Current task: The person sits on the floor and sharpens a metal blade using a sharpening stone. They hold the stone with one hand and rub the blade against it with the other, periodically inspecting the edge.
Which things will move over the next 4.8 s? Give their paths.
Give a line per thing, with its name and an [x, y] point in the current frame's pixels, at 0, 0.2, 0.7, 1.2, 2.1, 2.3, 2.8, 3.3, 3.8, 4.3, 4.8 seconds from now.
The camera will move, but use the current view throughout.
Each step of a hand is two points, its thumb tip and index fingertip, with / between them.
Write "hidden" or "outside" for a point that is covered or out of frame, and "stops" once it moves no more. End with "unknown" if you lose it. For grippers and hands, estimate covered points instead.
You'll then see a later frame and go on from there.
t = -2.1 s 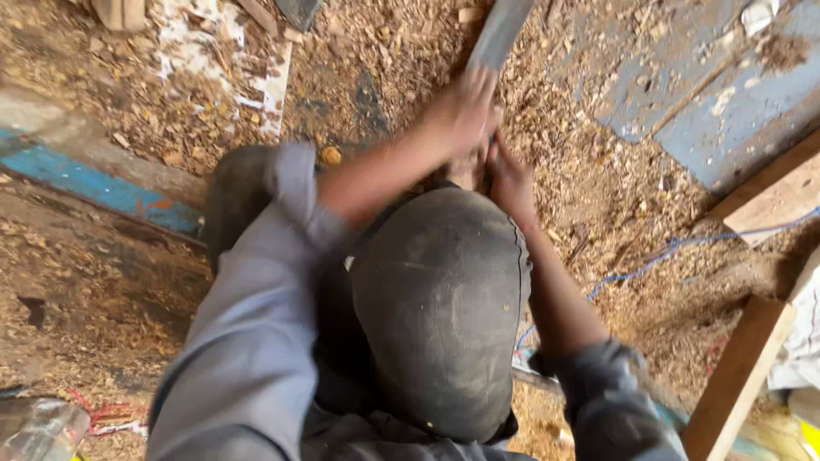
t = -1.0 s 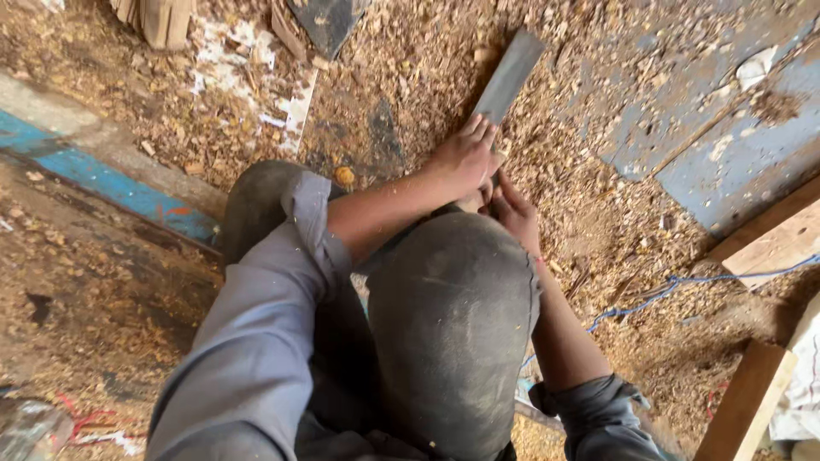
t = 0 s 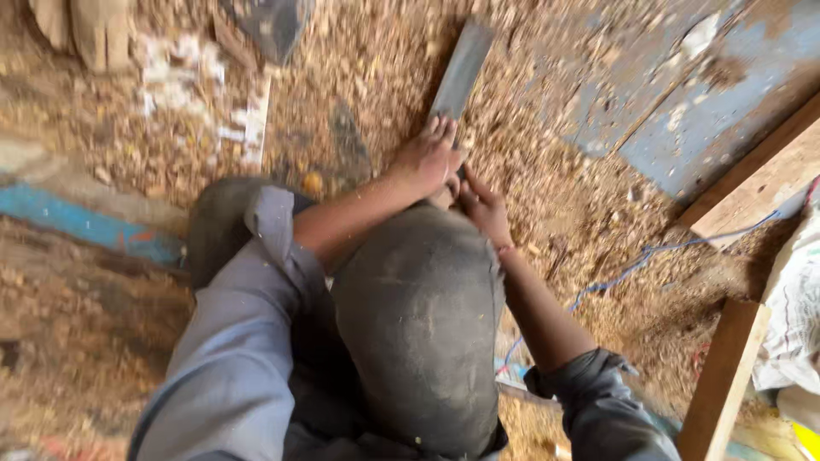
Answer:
flat metal chisel blade: [461, 172] [462, 111] [476, 105] [475, 112] [482, 95] [558, 32] outside hidden [21, 387] [139, 149] [118, 334]
left hand: [459, 162]/[453, 134] [457, 109]/[446, 99] [475, 104]/[468, 88] [472, 100]/[460, 81] [478, 87]/[484, 47] [428, 18]/outside unknown
right hand: [462, 177]/[464, 155] [469, 136]/[465, 119] [482, 135]/[477, 118] [475, 137]/[472, 114] [493, 112]/[481, 101] [541, 104]/[558, 68] [580, 454]/outside outside outside [301, 372]/[216, 353] [300, 356]/[221, 315]

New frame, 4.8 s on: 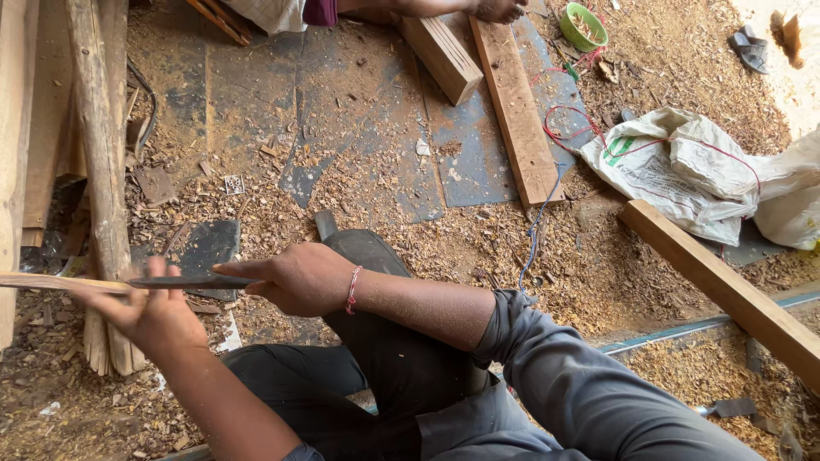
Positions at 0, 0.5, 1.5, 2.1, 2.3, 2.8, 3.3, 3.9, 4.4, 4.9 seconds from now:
flat metal chisel blade: [192, 282] [186, 285] [146, 278] [213, 288] [216, 293] [214, 314] [228, 303] [245, 288] [257, 285] [231, 299]
left hand: [140, 274]/[102, 267] [118, 295]/[106, 285] [77, 309]/[99, 259] [177, 326]/[158, 279] [166, 335]/[163, 288] [211, 296]/[188, 292] [218, 297]/[170, 284] [244, 301]/[179, 292] [243, 299]/[180, 297] [221, 293]/[186, 321]
right hand: [253, 292]/[213, 266] [252, 293]/[213, 267] [251, 273]/[216, 258] [253, 284]/[235, 260] [254, 287]/[235, 265] [258, 283]/[234, 271] [260, 290]/[230, 272] [266, 319]/[231, 292] [293, 316]/[264, 304] [297, 328]/[266, 327]

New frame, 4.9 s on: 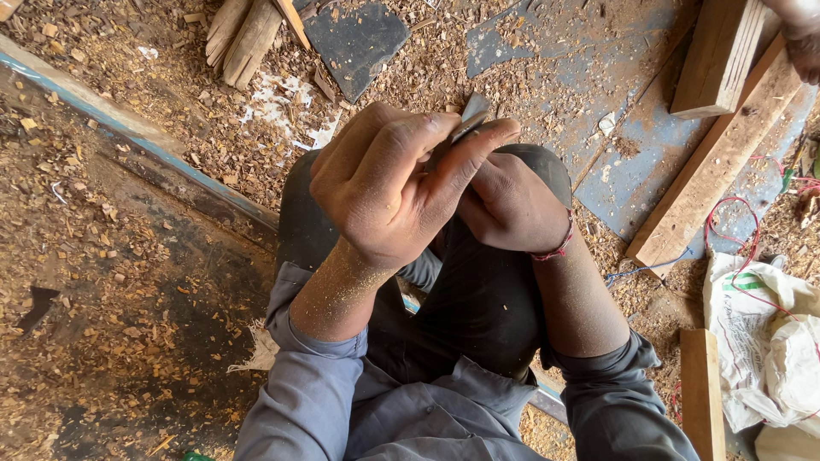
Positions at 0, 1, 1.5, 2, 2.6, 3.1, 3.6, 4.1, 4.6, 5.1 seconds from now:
flat metal chisel blade: [464, 125] [445, 121] [470, 90] [478, 76] [473, 74] [461, 83] [457, 81] [470, 90] [463, 79] [458, 82]
left hand: [501, 131]/[449, 122] [306, 77]/[321, 62] [461, 109]/outside [410, 103]/outside [378, 101]/outside [385, 44]/outside [420, 27]/outside [428, 21]/outside [413, 14]/[429, 12] [401, 35]/outside
right hand: [453, 197]/[438, 170] [503, 169]/[522, 122] [511, 159]/[539, 103] [514, 153]/[542, 96] [509, 153]/[535, 100] [504, 155]/[527, 102] stops

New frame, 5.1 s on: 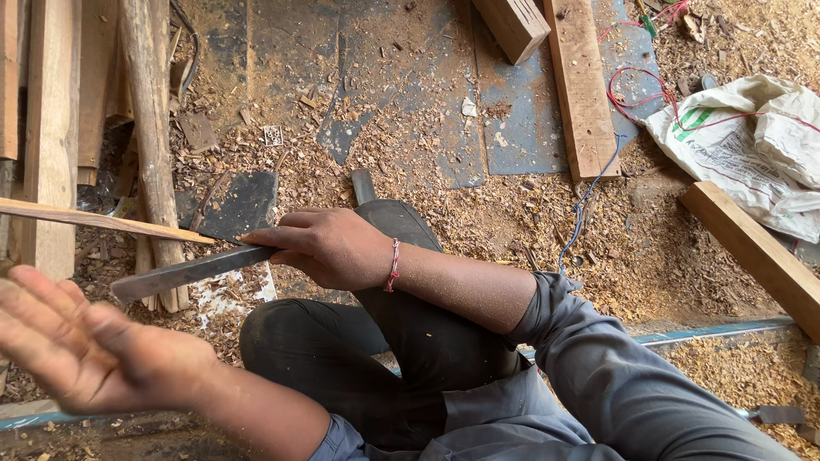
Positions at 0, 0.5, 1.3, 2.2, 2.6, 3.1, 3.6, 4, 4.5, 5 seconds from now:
flat metal chisel blade: [195, 270] [194, 268] [192, 262] [184, 252] [212, 150] [418, 242] [395, 271] [387, 269] [385, 269] [379, 270]
left hand: [81, 313]/[63, 281] [91, 296]/[79, 258] [70, 321]/[58, 271] [74, 319]/[19, 286] [131, 273]/[43, 278] [309, 266]/[291, 246] [398, 279]/[399, 295] [429, 262]/[427, 278] [427, 264]/[426, 284] [422, 264]/[422, 284]
right hand: [277, 266]/[247, 236] [276, 264]/[247, 235] [274, 263]/[246, 233] [270, 259]/[241, 227] [299, 206]/[283, 171] [426, 261]/[422, 236] [412, 294]/[408, 275] [420, 290]/[420, 296] [417, 285]/[413, 292] [411, 282]/[407, 289]

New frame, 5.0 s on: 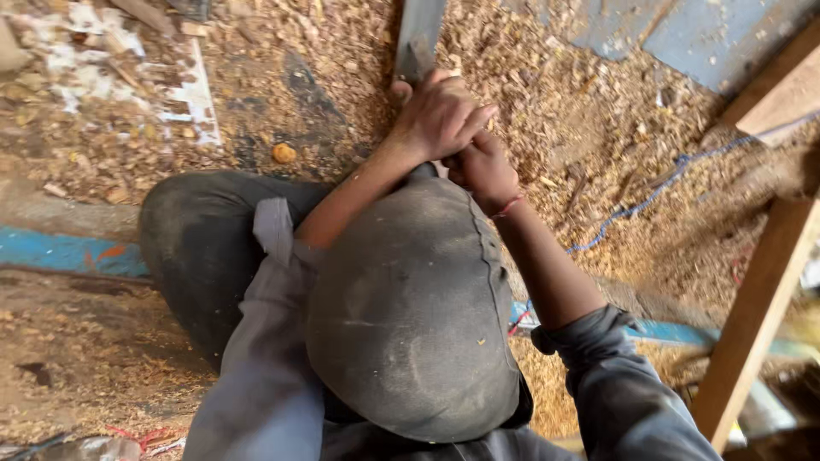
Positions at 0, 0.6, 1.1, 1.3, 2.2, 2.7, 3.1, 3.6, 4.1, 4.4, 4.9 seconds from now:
left hand: [488, 111]/[464, 126] [496, 94]/[483, 98] [475, 92]/[452, 112] [482, 101]/[460, 110] [487, 102]/[463, 109] [489, 109]/[466, 114] [494, 89]/[485, 86] [480, 108]/[453, 114] [476, 115]/[454, 117] [481, 77]/[447, 81] [488, 111]/[460, 110]
right hand: [455, 133]/[443, 142] [465, 124]/[454, 137] [449, 133]/[440, 142] [448, 149]/[437, 156] [458, 123]/[447, 135] [454, 131]/[447, 143] [465, 111]/[452, 116] [454, 124]/[442, 141] [454, 131]/[441, 145] [458, 94]/[443, 110] [459, 112]/[447, 121]

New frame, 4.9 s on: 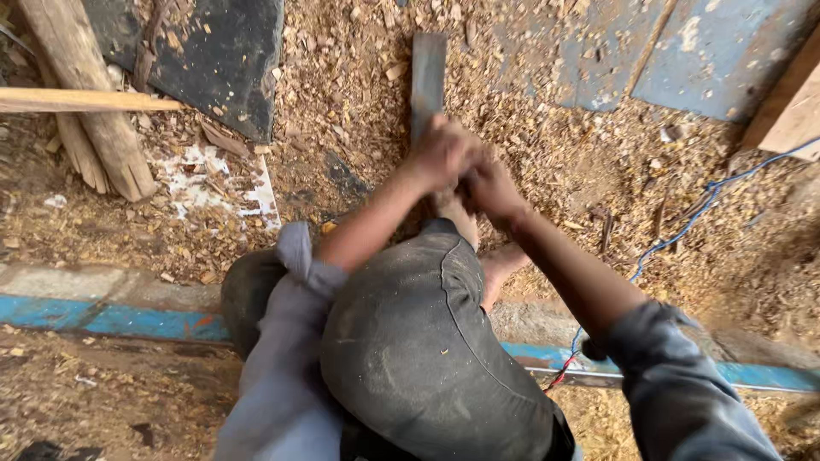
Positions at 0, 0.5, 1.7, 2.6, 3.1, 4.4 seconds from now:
flat metal chisel blade: [419, 130] [420, 129] hidden hidden [530, 138] [481, 110]
long grey sharpening stone: [427, 79] [427, 79] [427, 79] [427, 79] [425, 88] [414, 105]
left hand: [491, 155]/[469, 158] [481, 155]/[470, 159] [492, 124]/[476, 131] [477, 86]/[466, 75] [435, 113]/[397, 77] [415, 116]/[401, 82]
right hand: [463, 161]/[455, 170] [465, 170]/[456, 174] [458, 147]/[451, 159] [458, 125]/[452, 123] [502, 165]/[500, 164] [489, 140]/[488, 143]

